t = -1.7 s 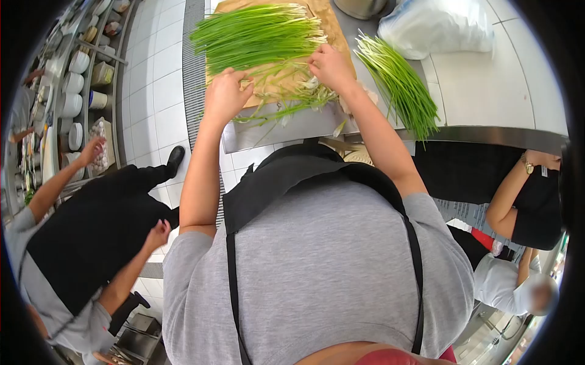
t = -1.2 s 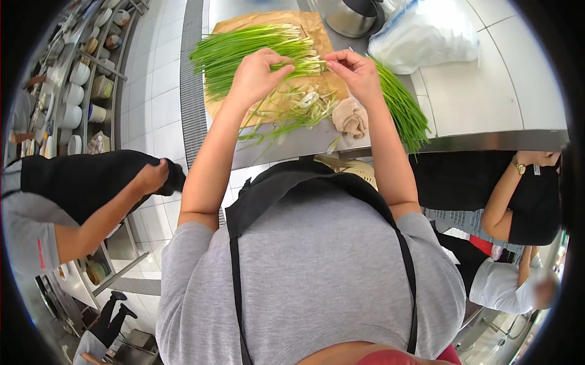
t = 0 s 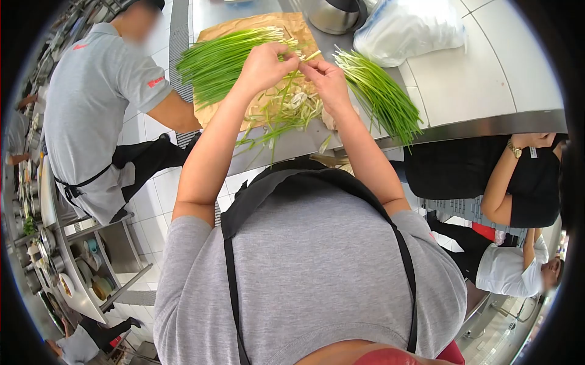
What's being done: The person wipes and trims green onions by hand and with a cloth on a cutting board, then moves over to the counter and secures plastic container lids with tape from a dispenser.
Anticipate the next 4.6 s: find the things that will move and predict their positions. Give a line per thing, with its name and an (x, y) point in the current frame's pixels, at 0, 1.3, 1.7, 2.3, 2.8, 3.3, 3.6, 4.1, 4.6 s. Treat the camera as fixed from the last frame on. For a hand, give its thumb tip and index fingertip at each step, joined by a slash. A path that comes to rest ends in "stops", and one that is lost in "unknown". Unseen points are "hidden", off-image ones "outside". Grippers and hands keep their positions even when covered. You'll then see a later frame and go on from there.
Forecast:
green onion stalk: (291, 75) (279, 59) (250, 60) (256, 71) (269, 73) (281, 75) (265, 72) (265, 82) (249, 78)
left hand: (296, 59)/(289, 57) (279, 30)/(275, 30) (237, 23)/(240, 24) (253, 40)/(250, 43) (255, 48)/(257, 50) (263, 46)/(268, 48) (272, 56)/(275, 58) (272, 62)/(276, 68) (249, 55)/(257, 57)
right hand: (300, 67)/(300, 68) (287, 88)/(286, 85) (297, 87)/(292, 74) (265, 56)/(263, 53) (269, 59)/(267, 62) (282, 62)/(277, 66) (275, 64)/(278, 67) (282, 64)/(280, 63) (295, 93)/(293, 87)

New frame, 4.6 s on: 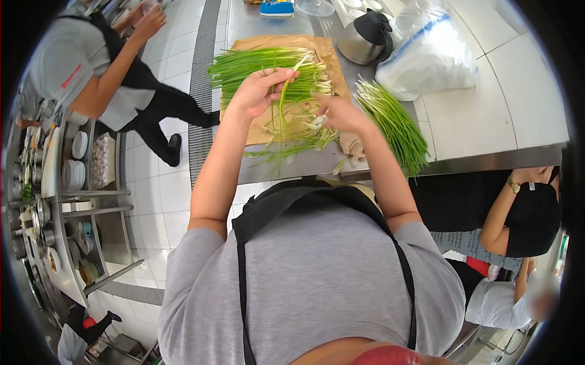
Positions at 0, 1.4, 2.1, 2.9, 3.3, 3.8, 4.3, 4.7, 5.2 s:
green onion stalk: (283, 94) (315, 82) (369, 71) (397, 115) hidden hidden hidden hidden hidden
beige cloth: (353, 145) (353, 145) (353, 145) (353, 145) (357, 139) (381, 129) (357, 145) (360, 148) (363, 152)
left hand: (288, 73)/(294, 76) (284, 54)/(301, 52) (292, 61)/(300, 59) (275, 112)/(272, 107) (274, 115)/(275, 99) (337, 172)/(340, 168) (287, 116)/(293, 109) (282, 156)/(282, 151) (257, 128)/(258, 126)
right hand: (320, 115)/(319, 109) (305, 61)/(303, 64) (377, 37)/(369, 42) (393, 95)/(396, 95) (363, 141)/(367, 126) (395, 119)/(390, 113) (347, 146)/(350, 143) (330, 127)/(331, 121) (340, 119)/(340, 112)

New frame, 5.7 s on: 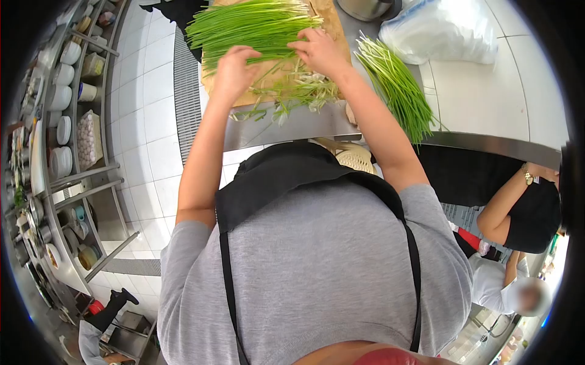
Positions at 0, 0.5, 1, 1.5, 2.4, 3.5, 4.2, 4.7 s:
green onion stalk: hidden hidden hidden hidden (258, 48) (360, 7) (412, 82) hidden
beige cloth: (352, 114) (352, 114) (352, 114) (352, 114) (352, 114) (352, 114) (352, 114) (383, 76)
left hand: (254, 65)/(256, 54) (274, 65)/(270, 61) (273, 71)/(269, 66) (249, 62)/(247, 53) (225, 52)/(229, 45) (253, 54)/(254, 51) (275, 53)/(279, 46) (290, 16)/(315, 23)
right hand: (300, 50)/(295, 46) (326, 58)/(326, 55) (320, 58)/(316, 54) (329, 49)/(325, 47) (283, 52)/(284, 49) (411, 36)/(409, 36) (398, 52)/(403, 45) (382, 68)/(383, 50)

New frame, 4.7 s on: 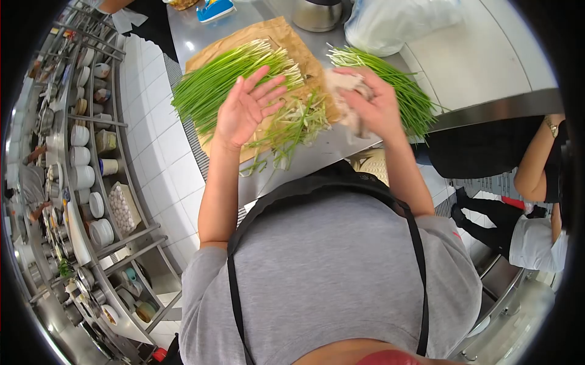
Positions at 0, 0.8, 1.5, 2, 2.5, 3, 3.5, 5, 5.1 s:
beige cloth: (350, 96) (355, 124) stops
left hand: (240, 76)/(269, 68) (222, 138)/(215, 129) (141, 205)/(128, 199) (195, 240)/(189, 236) (176, 185)/(169, 172) (174, 148)/(175, 140) (165, 128)/(170, 138) outside outside
right hand: (342, 92)/(336, 72) (318, 103)/(318, 89) (138, 164)/(124, 156) (189, 211)/(194, 197) (187, 166)/(192, 165) (179, 141)/(185, 141) (164, 144)/(168, 138) outside outside

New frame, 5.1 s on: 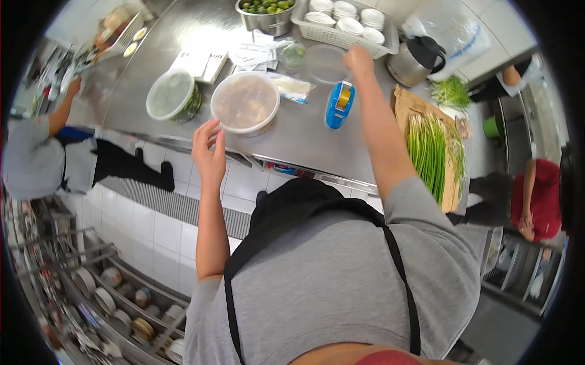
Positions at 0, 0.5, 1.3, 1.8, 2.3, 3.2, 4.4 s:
clear round plastic lid: (326, 63) (406, 78) (417, 212) hidden hidden hidden hidden
blue tape dispenser: (340, 104) (340, 104) (340, 104) (340, 104) (340, 104) (340, 104) (362, 88)
left hand: (222, 133)/(218, 121) (235, 135)/(241, 128) (364, 243)/(372, 241) (364, 235)/(371, 231) (362, 225)/(369, 220) (223, 89)/(222, 77) (360, 108)/(357, 98)
right hand: (346, 58)/(347, 57) (428, 100)/(433, 98) (414, 215)/(412, 220) (384, 174)/(391, 175) (404, 202)/(415, 206) (299, 154)/(296, 135) (370, 87)/(368, 90)

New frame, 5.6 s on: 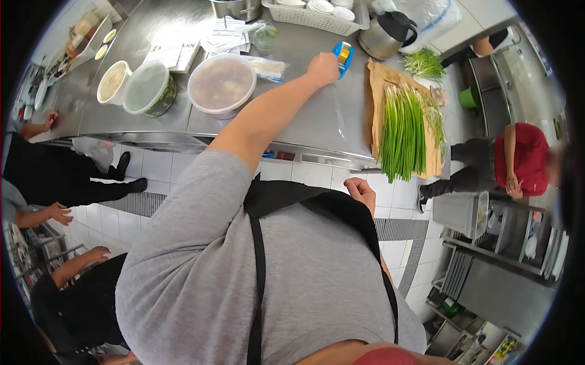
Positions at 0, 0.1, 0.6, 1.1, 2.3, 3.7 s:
strip of clear tape: (340, 123) (340, 132) (316, 117) (227, 73) (254, 77) (337, 114)
left hand: (333, 69)/(329, 67) (328, 68)/(324, 65) (322, 55)/(319, 52) (164, 74)/(164, 69) (198, 84)/(195, 76) (344, 72)/(338, 69)
right hand: (346, 182)/(345, 186) (348, 179)/(347, 183) (334, 173)/(334, 174) (297, 79)/(305, 90) (311, 74)/(323, 77) (333, 157)/(327, 163)

